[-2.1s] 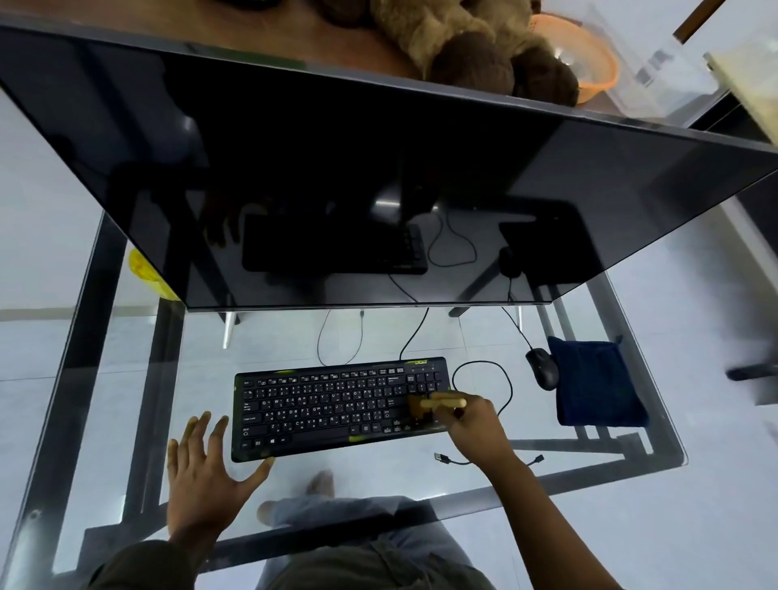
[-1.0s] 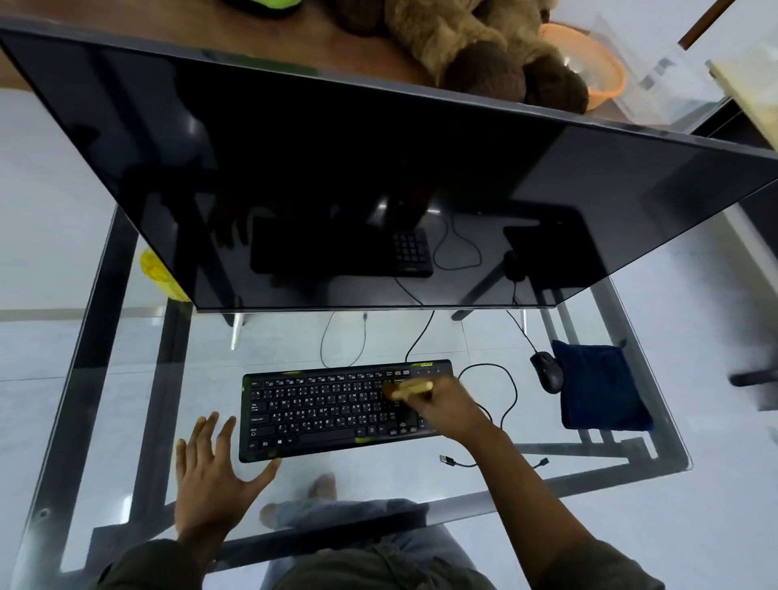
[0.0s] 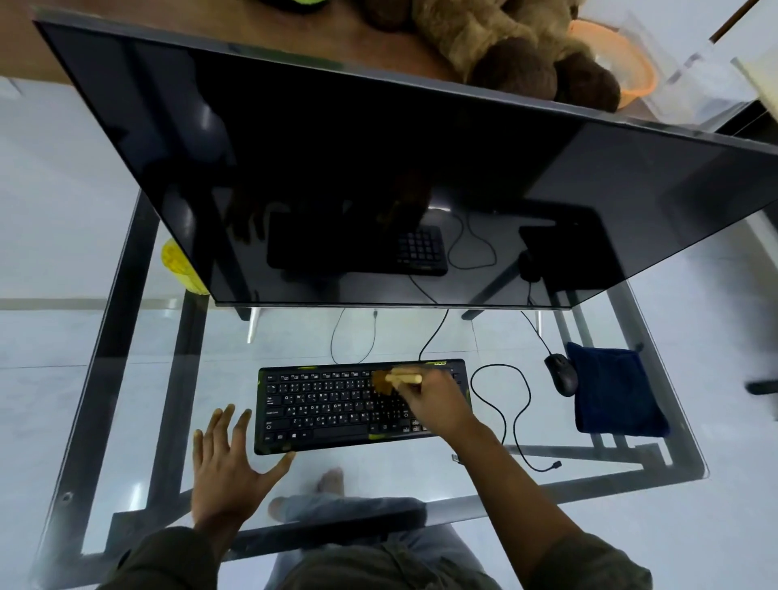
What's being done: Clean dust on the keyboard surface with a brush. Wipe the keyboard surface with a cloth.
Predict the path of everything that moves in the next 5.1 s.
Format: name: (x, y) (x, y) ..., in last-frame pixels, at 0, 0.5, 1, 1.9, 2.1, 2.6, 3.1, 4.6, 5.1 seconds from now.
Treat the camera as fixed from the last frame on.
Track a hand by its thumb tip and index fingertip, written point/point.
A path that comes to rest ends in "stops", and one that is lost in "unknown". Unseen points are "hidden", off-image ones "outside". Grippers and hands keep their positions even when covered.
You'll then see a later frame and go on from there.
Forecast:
small brush with yellow handle: (396, 380) (372, 390) (354, 387) (346, 381) (373, 373) (400, 379) (390, 386) (556, 404) (556, 404)
left hand: (291, 457)/(249, 419) (291, 458)/(249, 419) (289, 456)/(249, 420) (290, 456)/(248, 417) (290, 456)/(248, 418) (290, 455)/(248, 417) (291, 457)/(249, 418) (580, 378)/(572, 367) (596, 389)/(588, 366)
right hand: (391, 386)/(385, 382) (368, 397)/(364, 390) (353, 393)/(348, 385) (341, 394)/(336, 388) (370, 383)/(366, 379) (397, 383)/(393, 380) (393, 386)/(389, 381) (570, 399)/(574, 404) (637, 400)/(652, 387)

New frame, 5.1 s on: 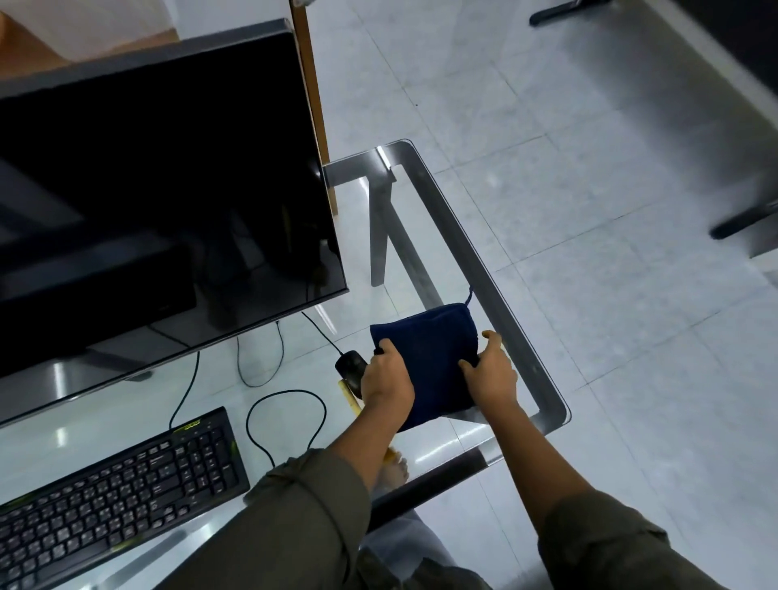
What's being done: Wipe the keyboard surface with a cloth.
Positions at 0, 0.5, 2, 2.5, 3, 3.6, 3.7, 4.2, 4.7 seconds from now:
dark blue cloth: (429, 360) (397, 380) (34, 473) (28, 487) outside (127, 444) (101, 452) (78, 463) (145, 431)
left hand: (397, 377)/(386, 352) (347, 373)/(352, 350) (12, 550)/outside (10, 549)/outside (15, 546)/outside (9, 547)/outside stops
right hand: (463, 365)/(483, 339) (439, 364)/(414, 344) (64, 499)/(54, 484) (85, 493)/(54, 489) (2, 523)/outside (168, 456)/(143, 451) (143, 465)/(120, 459) (139, 469)/(114, 463) (180, 454)/(158, 447)

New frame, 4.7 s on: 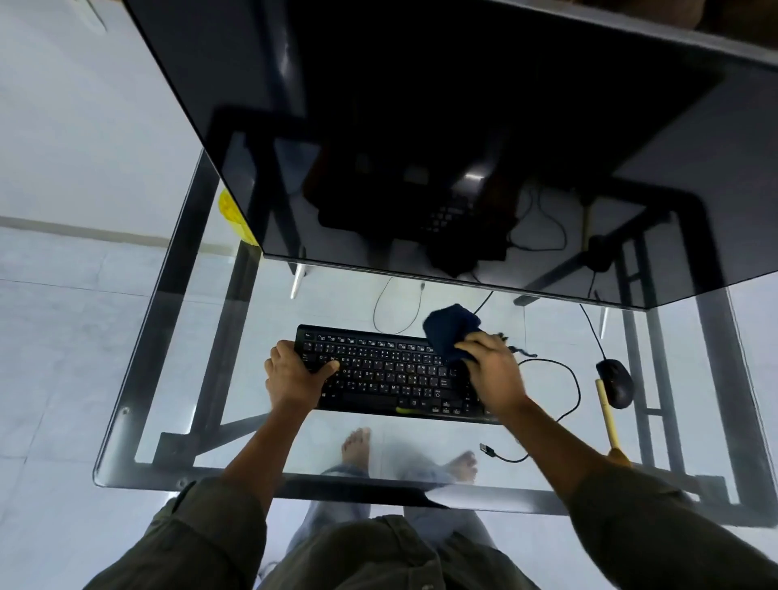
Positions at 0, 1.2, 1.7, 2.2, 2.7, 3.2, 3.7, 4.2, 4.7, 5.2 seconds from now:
dark blue cloth: (452, 332) (503, 372) (504, 379) (502, 369) (453, 324) (469, 323) (482, 377) (423, 372) (433, 396) (484, 386)
left hand: (336, 364)/(296, 354) (421, 372)/(407, 327) (418, 371)/(405, 326) (419, 370)/(406, 325) (419, 369)/(405, 325) (421, 369)/(406, 324) (359, 364)/(360, 319) (357, 363)/(360, 319) (353, 365)/(358, 322) (351, 367)/(358, 323)
right hand: (471, 365)/(459, 350) (496, 408)/(501, 389) (506, 405)/(507, 388) (503, 407)/(502, 388) (474, 359)/(469, 341) (479, 351)/(480, 338) (436, 402)/(455, 393) (435, 407)/(448, 396) (394, 406)/(407, 405) (478, 408)/(487, 410)

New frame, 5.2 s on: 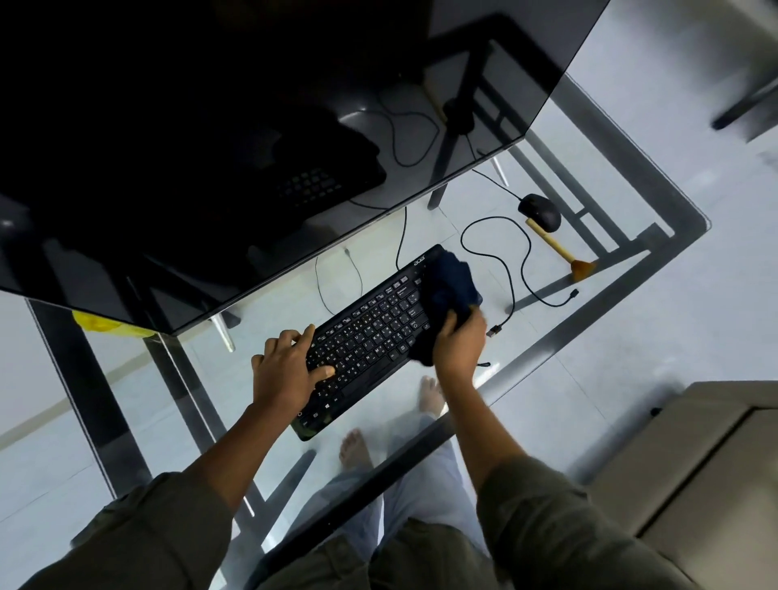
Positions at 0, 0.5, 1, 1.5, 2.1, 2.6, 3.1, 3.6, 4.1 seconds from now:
dark blue cloth: (447, 293) (471, 269) (490, 263) (464, 266) (405, 236) (303, 323) (303, 327) (279, 354) (295, 401)
left hand: (330, 365)/(307, 325) (330, 364)/(307, 326) (331, 363)/(307, 325) (331, 363)/(308, 324) (330, 360)/(306, 322) (284, 328)/(268, 308) (327, 338)/(316, 332) (307, 364)/(281, 346) (327, 416)/(294, 402)
right hand: (455, 313)/(463, 309) (474, 296)/(484, 293) (489, 285)/(499, 279) (458, 282)/(464, 276) (433, 265)/(425, 258) (326, 373)/(308, 355) (386, 360)/(358, 291) (400, 376)/(358, 292) (398, 377)/(356, 293)

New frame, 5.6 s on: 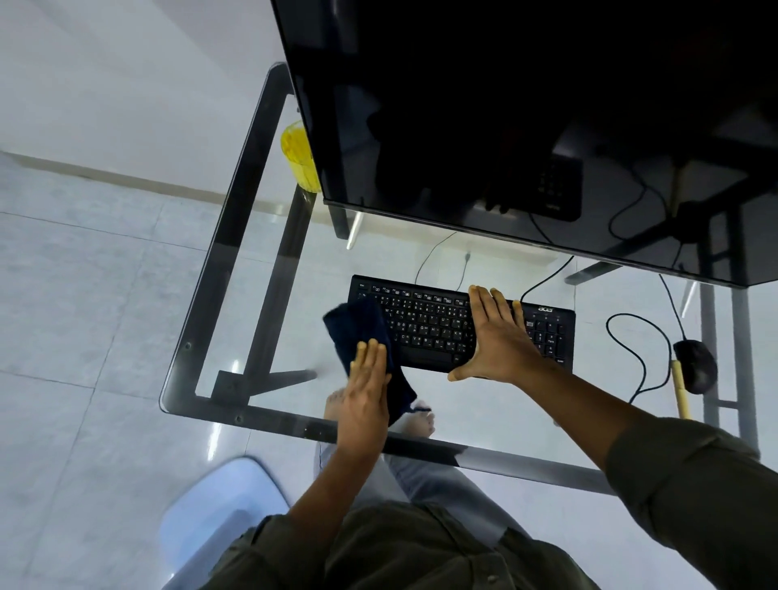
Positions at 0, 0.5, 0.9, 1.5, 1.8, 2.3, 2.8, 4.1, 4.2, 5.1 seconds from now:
dark blue cloth: (366, 344) (372, 360) (391, 364) (381, 290) (366, 345) (375, 298) (488, 309) (557, 361) (552, 364) outside
left hand: (382, 381)/(379, 348) (386, 378)/(357, 353) (417, 380)/(383, 356) (380, 288)/(372, 266) (377, 368)/(360, 336) (384, 308)/(364, 277) (510, 340)/(509, 311) (549, 351)/(578, 326) (551, 336)/(600, 304) outside
right hand: (447, 378)/(472, 289) (447, 379)/(472, 289) (446, 378)/(473, 289) (448, 380)/(471, 290) (448, 379)/(473, 288) (469, 356)/(509, 291) (577, 383)/(571, 363) (582, 365)/(580, 359) (583, 371)/(583, 361) outside

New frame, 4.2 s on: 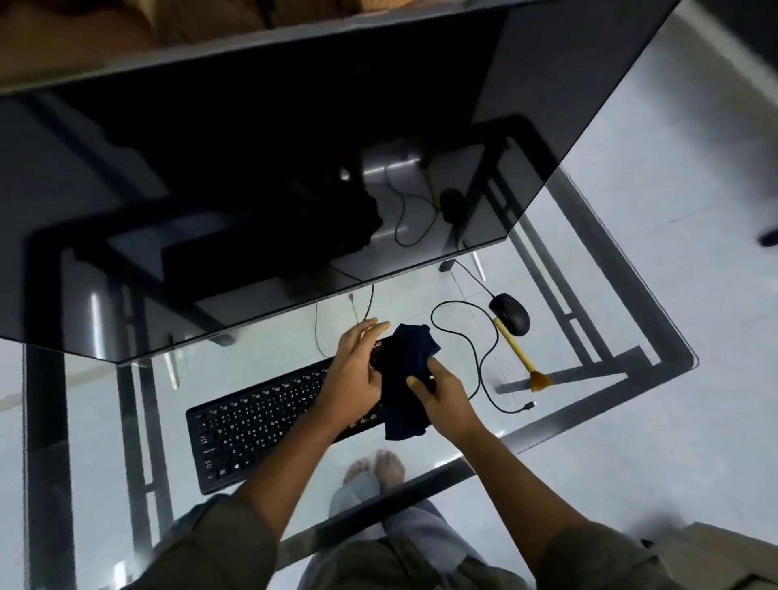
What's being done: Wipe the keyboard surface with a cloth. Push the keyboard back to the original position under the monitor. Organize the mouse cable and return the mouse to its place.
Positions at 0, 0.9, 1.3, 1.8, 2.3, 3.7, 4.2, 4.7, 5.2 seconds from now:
dark blue cloth: (406, 378) (599, 302) (561, 329) (578, 326) stops
black keyboard: (300, 412) (300, 412) (300, 412) (300, 412) (310, 406) (287, 323) (287, 324) (278, 325) (278, 325)
black USB cable: (478, 352) (478, 352) (478, 352) (478, 352) (478, 352) (478, 352) (478, 352) (438, 336) (300, 372)
left hand: (366, 370)/(387, 323) (585, 275)/(601, 267) (576, 314)/(577, 293) (460, 296)/(441, 272) (219, 448)/(189, 452) (241, 365)/(186, 352) (255, 362)/(209, 349) (303, 366)/(289, 326) (305, 343)/(309, 358)
right hand: (412, 381)/(410, 371) (623, 325)/(625, 309) (585, 346)/(589, 326) (490, 333)/(488, 318) (393, 380)/(407, 361) (384, 315)/(381, 296) (414, 322)/(418, 301) (407, 355)/(408, 370) (292, 384)/(325, 414)

